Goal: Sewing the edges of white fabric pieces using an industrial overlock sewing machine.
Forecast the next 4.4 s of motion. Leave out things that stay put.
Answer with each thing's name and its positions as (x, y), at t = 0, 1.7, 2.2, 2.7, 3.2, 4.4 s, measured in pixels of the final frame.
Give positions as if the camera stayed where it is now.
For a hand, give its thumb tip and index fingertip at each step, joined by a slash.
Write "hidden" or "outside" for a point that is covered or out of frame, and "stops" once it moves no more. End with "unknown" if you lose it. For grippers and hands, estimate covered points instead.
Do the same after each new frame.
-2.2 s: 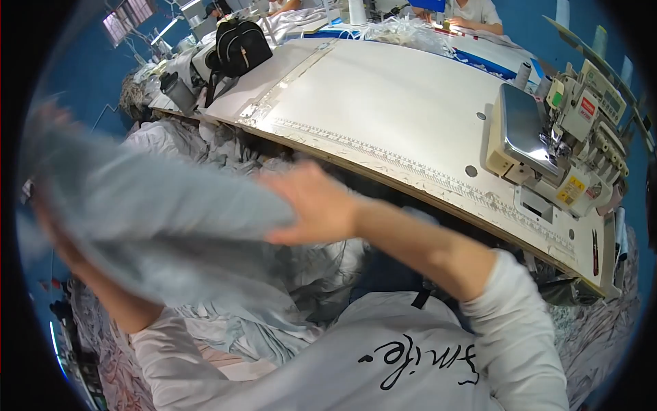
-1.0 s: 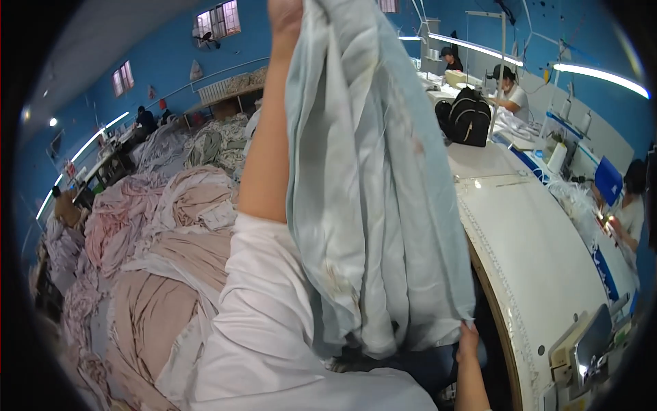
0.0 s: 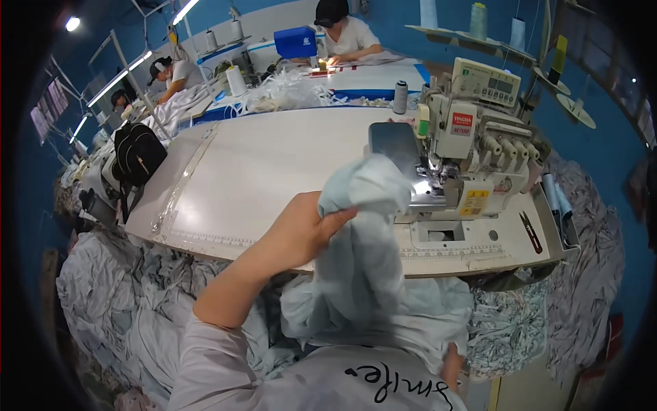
large white and pale blue fabric: (364, 272) (330, 321) (356, 292) (214, 279) (399, 239) (363, 228)
left hand: (352, 211)/(352, 194) (295, 294)/(293, 282) (286, 295)/(284, 278) (193, 193)/(210, 192) (304, 111)/(306, 92) (413, 192)/(421, 189)
right hand: (454, 343)/(454, 340) (418, 303)/(414, 283) (489, 250)/(495, 244) (449, 295)/(447, 290) (439, 208)/(437, 186) (440, 211)/(448, 196)

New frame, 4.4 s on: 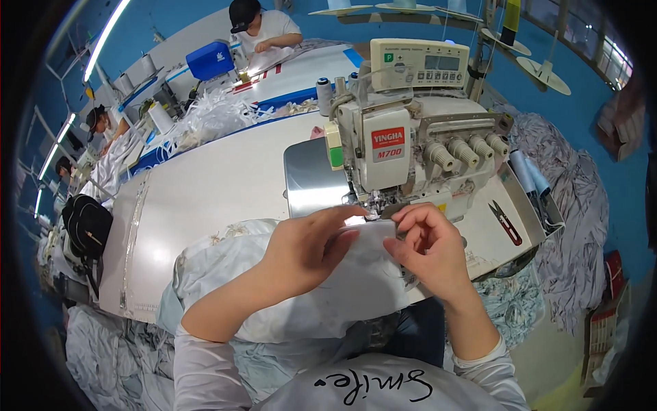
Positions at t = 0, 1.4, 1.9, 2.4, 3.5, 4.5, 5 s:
large white and pale blue fabric: (298, 293) (282, 289) (284, 291) (296, 282) (281, 267) (245, 213) (288, 260)
left hand: (348, 235)/(357, 229) (355, 272)/(379, 258) (338, 267)/(357, 258) (319, 215)/(329, 189) (160, 242)/(155, 250) (109, 79)/(116, 76) (202, 250)/(200, 243)
right hand: (388, 248)/(395, 227) (366, 344)/(364, 326) (384, 271)/(378, 274) (378, 260)/(374, 268) (377, 262)/(382, 274) (373, 270)/(376, 272) (376, 264)/(379, 269)

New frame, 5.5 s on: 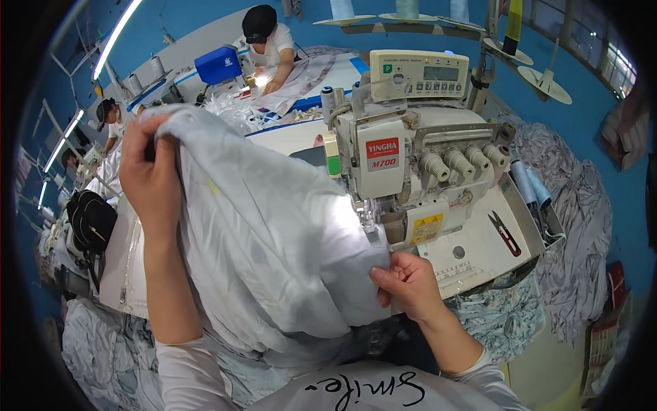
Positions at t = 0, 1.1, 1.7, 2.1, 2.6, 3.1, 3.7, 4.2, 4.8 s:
large white and pale blue fabric: (272, 241) (282, 243) (279, 265) (279, 261) (273, 257) (281, 260) (277, 251) (283, 260) (272, 238)
left hand: (168, 128)/(168, 119) (222, 217)/(202, 165) (169, 219)/(170, 223) (241, 287)/(234, 261) (159, 153)/(160, 139) (251, 287)/(244, 265) (184, 138)/(178, 122) (223, 246)/(224, 232) (172, 136)/(170, 129)

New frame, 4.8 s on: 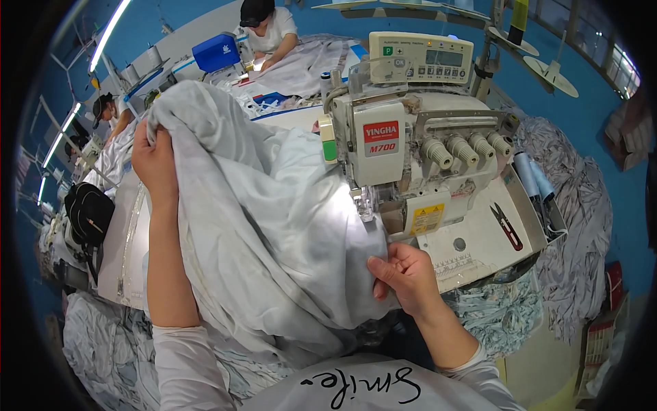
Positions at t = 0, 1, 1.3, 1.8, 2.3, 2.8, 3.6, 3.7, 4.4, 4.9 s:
large white and pale blue fabric: (267, 226) (225, 183) (252, 188) (264, 231) (260, 223) (243, 217) (243, 214) (244, 214) (236, 212) (221, 230)
left hand: (166, 123)/(164, 115) (131, 5)/(124, 7) (151, 56)/(160, 61) (231, 221)/(229, 222) (189, 128)/(186, 124) (346, 290)/(381, 264) (337, 271)/(356, 250) (336, 275)/(356, 252) (322, 226)/(336, 204) (315, 245)/(317, 226)
right hand: (372, 261)/(372, 264) (355, 252)/(366, 266) (360, 243)/(369, 257) (372, 262)/(373, 268) (372, 258)/(375, 268) (371, 286)/(379, 285) (393, 264)/(384, 253) (392, 265)/(381, 250) (317, 320)/(310, 305) (385, 329)/(395, 311)

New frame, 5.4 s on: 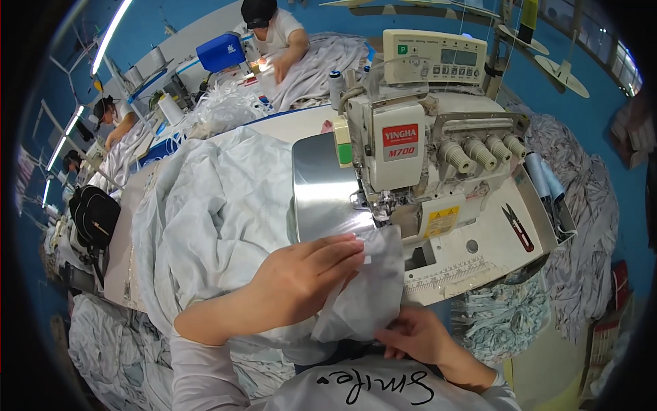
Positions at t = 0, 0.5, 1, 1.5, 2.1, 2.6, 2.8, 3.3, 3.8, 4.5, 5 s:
large white and pale blue fabric: (241, 236) (246, 232) (244, 233) (271, 245) (282, 272) (291, 261) (292, 254) (288, 249) (292, 257) (200, 308) (228, 293)
left hand: (344, 273)/(356, 259) (358, 262)/(371, 244) (340, 232)/(352, 211) (242, 318)/(243, 314) (227, 340)/(223, 339) (196, 256)/(190, 259) (207, 245)/(196, 245) (212, 188)/(206, 183) (235, 277)/(225, 268) (169, 340)/(172, 328) unknown
right hand: (378, 329)/(379, 331) (389, 286)/(385, 288) (391, 279)/(387, 278) (383, 269)/(385, 272) (383, 268)/(393, 274) (383, 267)/(389, 274) (383, 266)/(389, 273) (385, 268)/(387, 270) (332, 356)/(329, 348) (130, 355)/(133, 339) (275, 342)/(283, 333)

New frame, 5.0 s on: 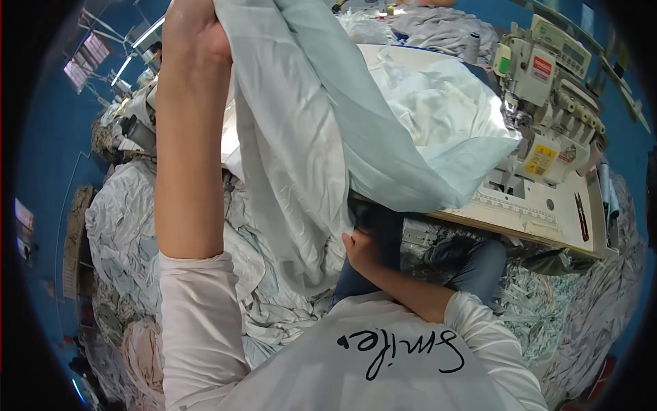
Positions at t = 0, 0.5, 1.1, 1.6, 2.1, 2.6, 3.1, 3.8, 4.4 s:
large white and pale blue fabric: (359, 139) (504, 133) (411, 193) (410, 121) (415, 143) (436, 131) (441, 93) (417, 141) (429, 117)
left hand: outside (334, 7)/(349, 33) (307, 200)/(314, 180) outside (321, 182)/(316, 169) (305, 66)/(295, 60) outside (369, 158)/(362, 147) (341, 10)/(333, 5)

